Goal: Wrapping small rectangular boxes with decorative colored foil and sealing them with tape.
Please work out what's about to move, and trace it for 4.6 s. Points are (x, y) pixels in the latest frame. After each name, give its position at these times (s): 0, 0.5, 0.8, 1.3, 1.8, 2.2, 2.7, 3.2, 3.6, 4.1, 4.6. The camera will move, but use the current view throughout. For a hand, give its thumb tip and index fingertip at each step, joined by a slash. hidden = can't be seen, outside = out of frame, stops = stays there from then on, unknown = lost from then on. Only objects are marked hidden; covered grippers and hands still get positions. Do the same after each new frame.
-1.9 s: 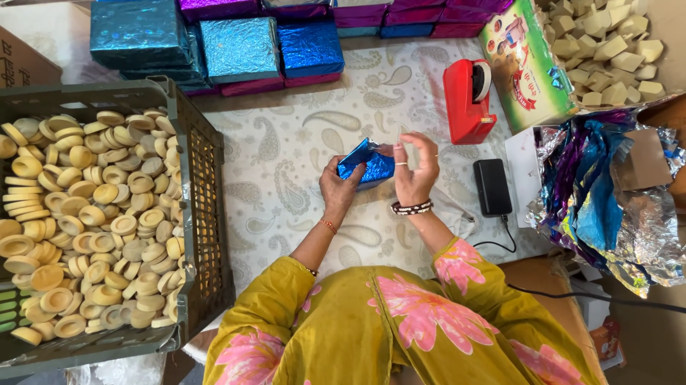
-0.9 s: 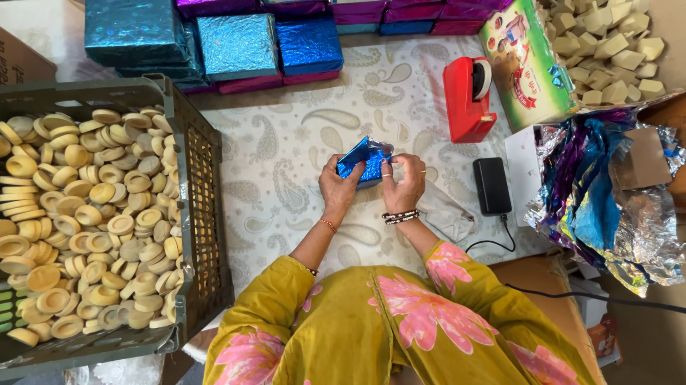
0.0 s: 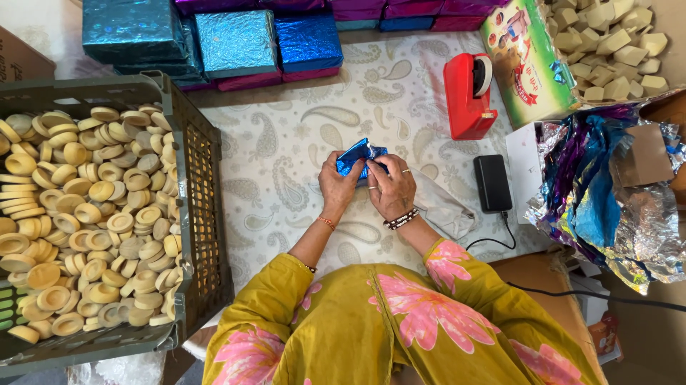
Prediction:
left hand: (362, 161)/(350, 157) (365, 164)/(353, 153) (364, 165)/(355, 145) (363, 173)/(366, 165) (359, 174)/(364, 170) (359, 173)/(363, 170) (360, 172)/(360, 166) (360, 176)/(360, 173) (357, 170)/(356, 156) (361, 171)/(357, 150) (363, 176)/(364, 173)
right hand: (371, 171)/(369, 161) (379, 170)/(373, 161) (379, 164)/(382, 141) (383, 167)/(376, 163) (382, 171)/(379, 166) (386, 173)/(383, 166) (384, 170)/(380, 168) (373, 182)/(376, 166) (379, 174)/(376, 160) (375, 171)/(371, 153) (380, 172)/(376, 160)

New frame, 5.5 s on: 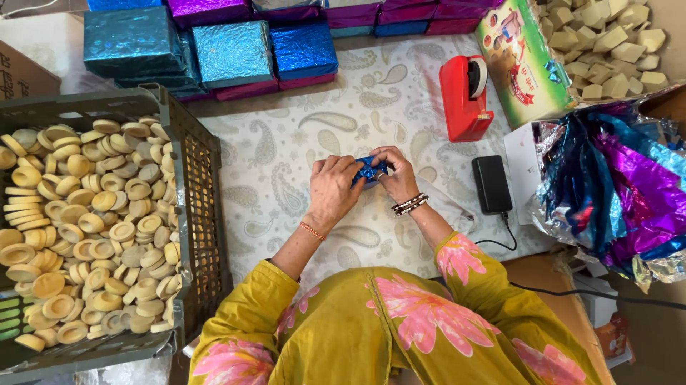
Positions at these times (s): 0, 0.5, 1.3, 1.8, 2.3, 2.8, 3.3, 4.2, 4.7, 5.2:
left hand: (362, 179)/(361, 165) (359, 171)/(360, 167) (360, 178)/(359, 172) (361, 179)/(359, 170) (355, 185)/(355, 177) (364, 189)/(357, 180) (356, 191)/(355, 180) (356, 186)/(359, 176) (350, 187)/(359, 179) (348, 186)/(359, 178)
right hand: (377, 175)/(375, 165) (375, 176)/(373, 159) (376, 183)/(374, 162) (381, 180)/(375, 173) (380, 181)/(375, 177) (376, 194)/(376, 181) (377, 186)/(372, 174) (382, 182)/(369, 172) (410, 174)/(410, 169) (464, 136)/(467, 133)

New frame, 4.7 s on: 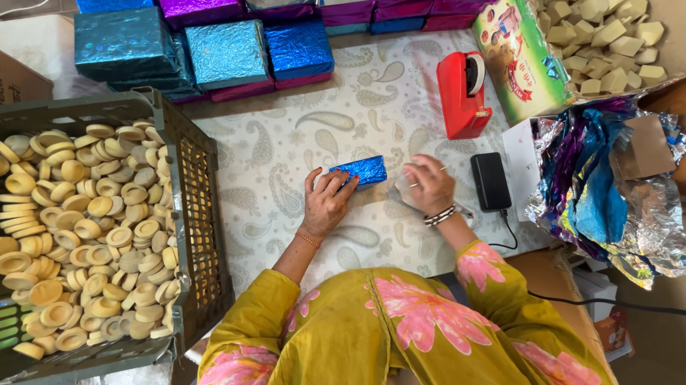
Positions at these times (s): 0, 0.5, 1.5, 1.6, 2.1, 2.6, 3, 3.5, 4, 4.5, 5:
right hand: (407, 173)/(407, 168) (461, 134)/(464, 131) (479, 106)/(481, 108) (480, 105)/(481, 106) (482, 113)/(483, 109) (480, 122)/(487, 121) (493, 114)/(484, 125) (479, 126)/(478, 129) (481, 119)/(478, 126) (477, 124)/(476, 127) (468, 133)/(467, 136)

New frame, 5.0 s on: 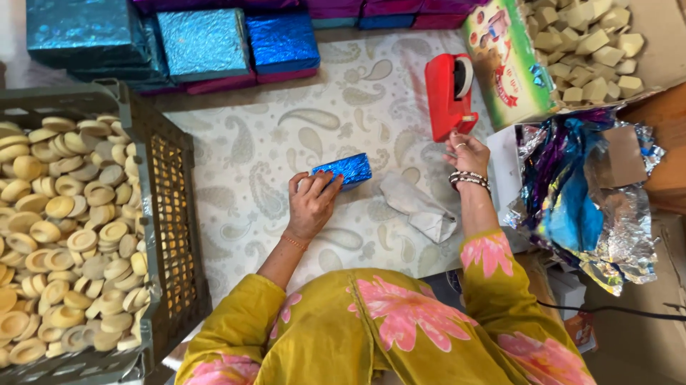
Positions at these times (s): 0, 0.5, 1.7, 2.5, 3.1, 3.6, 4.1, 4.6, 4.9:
small box wrapped in blue foil: (342, 172) (339, 174) (340, 177) (335, 179) (341, 178) (364, 201) (341, 189) (333, 180) (340, 138)
left hand: (334, 186)/(340, 178) (334, 191)/(341, 179) (335, 192)/(340, 182) (339, 194)/(339, 182) (336, 193)/(321, 162) (331, 225)/(356, 216) (301, 194)/(311, 186) (283, 176)/(303, 182) (283, 187)/(265, 170)
right hand: (455, 134)/(453, 138) (355, 183)/(354, 184) (357, 187)/(359, 200) (360, 198)/(352, 182) (385, 197)/(384, 188) (402, 170)/(371, 182) (385, 181)/(373, 180) (374, 184)/(368, 185) (378, 149)/(371, 152)

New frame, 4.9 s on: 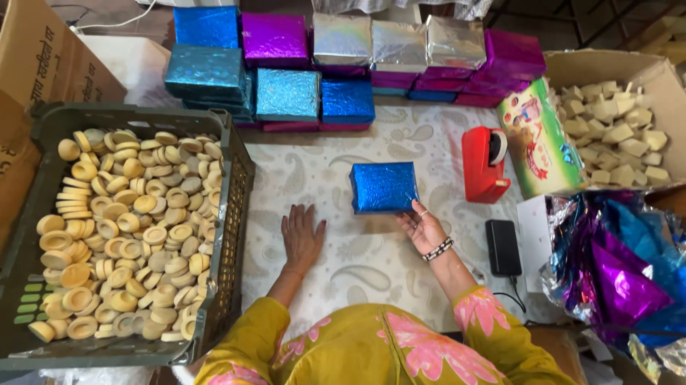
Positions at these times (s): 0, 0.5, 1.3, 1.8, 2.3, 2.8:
small box wrapped in blue foil: (384, 187) (363, 104) (351, 91) stops
right hand: (415, 202)/(407, 204) (389, 119)/(388, 124) (383, 103)/(382, 107) (406, 214)/(410, 208) (414, 246)/(420, 228) (416, 257)/(423, 238)

